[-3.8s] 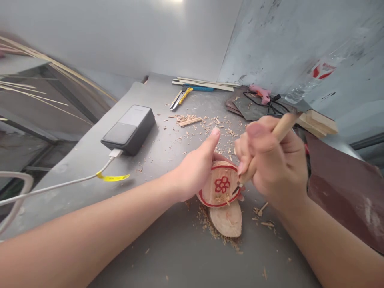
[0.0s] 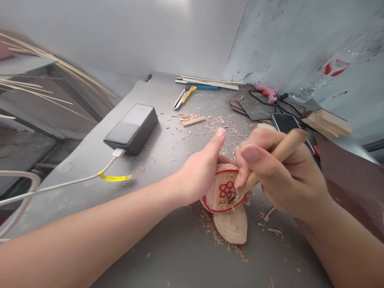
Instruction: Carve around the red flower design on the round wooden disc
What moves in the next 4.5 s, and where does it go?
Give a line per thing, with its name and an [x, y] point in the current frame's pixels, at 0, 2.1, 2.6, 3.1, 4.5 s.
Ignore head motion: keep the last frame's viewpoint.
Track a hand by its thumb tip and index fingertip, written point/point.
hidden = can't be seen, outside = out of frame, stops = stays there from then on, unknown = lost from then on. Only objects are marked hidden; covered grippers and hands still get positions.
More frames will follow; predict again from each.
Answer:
round wooden disc with red flower design: [224, 189] [193, 110] [197, 123] [204, 128] [199, 125]
wood-handled carving chisel: [264, 166] hidden [238, 161] [240, 162] [240, 164]
left hand: [233, 127]/[240, 170] [183, 78]/[226, 88] [191, 98]/[220, 105] [207, 108]/[223, 121] [190, 101]/[216, 107]

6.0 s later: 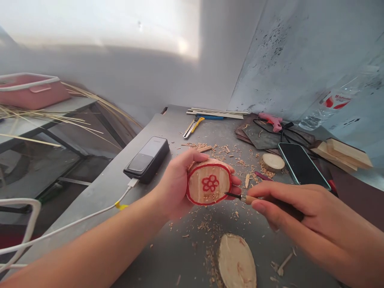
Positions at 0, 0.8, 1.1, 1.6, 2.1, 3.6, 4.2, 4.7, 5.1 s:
round wooden disc with red flower design: [209, 182] [209, 184] [210, 186] [208, 184] [205, 178] [200, 174] [197, 171] [202, 178] [197, 174]
wood-handled carving chisel: [263, 204] [256, 202] [255, 206] [255, 218] [249, 212] [244, 210] [238, 210] [236, 216] [239, 206]
left hand: [209, 156]/[229, 172] [210, 157]/[232, 172] [211, 159]/[236, 173] [208, 158]/[234, 174] [201, 151]/[225, 164] [191, 151]/[212, 155] [187, 151]/[207, 151] [195, 162]/[214, 161] [187, 153]/[211, 154]
right hand: [250, 200]/[249, 210] [249, 200]/[244, 212] [245, 206]/[241, 216] [244, 219]/[254, 239] [238, 210]/[249, 228] [241, 214]/[229, 207] [231, 207]/[233, 233] [228, 214]/[223, 230] [225, 200]/[236, 231]

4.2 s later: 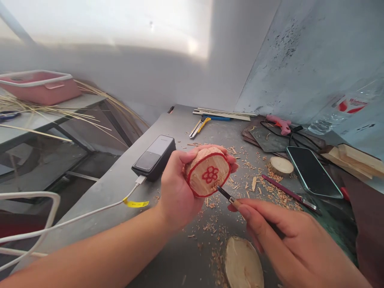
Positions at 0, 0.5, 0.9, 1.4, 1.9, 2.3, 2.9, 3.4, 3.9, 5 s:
round wooden disc with red flower design: [208, 172] [213, 179] [207, 174] [207, 171] [209, 174] [210, 174] [211, 178] [212, 176] [209, 173] [210, 178]
wood-handled carving chisel: [248, 214] [245, 220] [248, 210] [248, 216] [247, 218] [247, 217] [245, 221] [247, 214] [248, 219] [240, 223]
left hand: [198, 151]/[219, 152] [206, 162]/[225, 162] [197, 154]/[222, 155] [194, 147]/[225, 148] [197, 155]/[220, 157] [196, 152]/[223, 154] [201, 159]/[215, 164] [202, 156]/[224, 158] [197, 151]/[225, 153] [200, 161]/[221, 160]
right hand: [241, 210]/[242, 237] [237, 217]/[231, 232] [235, 202]/[244, 235] [241, 209]/[238, 235] [242, 215]/[234, 236] [243, 208]/[231, 225] [237, 217]/[235, 238] [244, 221]/[230, 208] [241, 211]/[242, 241] [226, 201]/[231, 237]

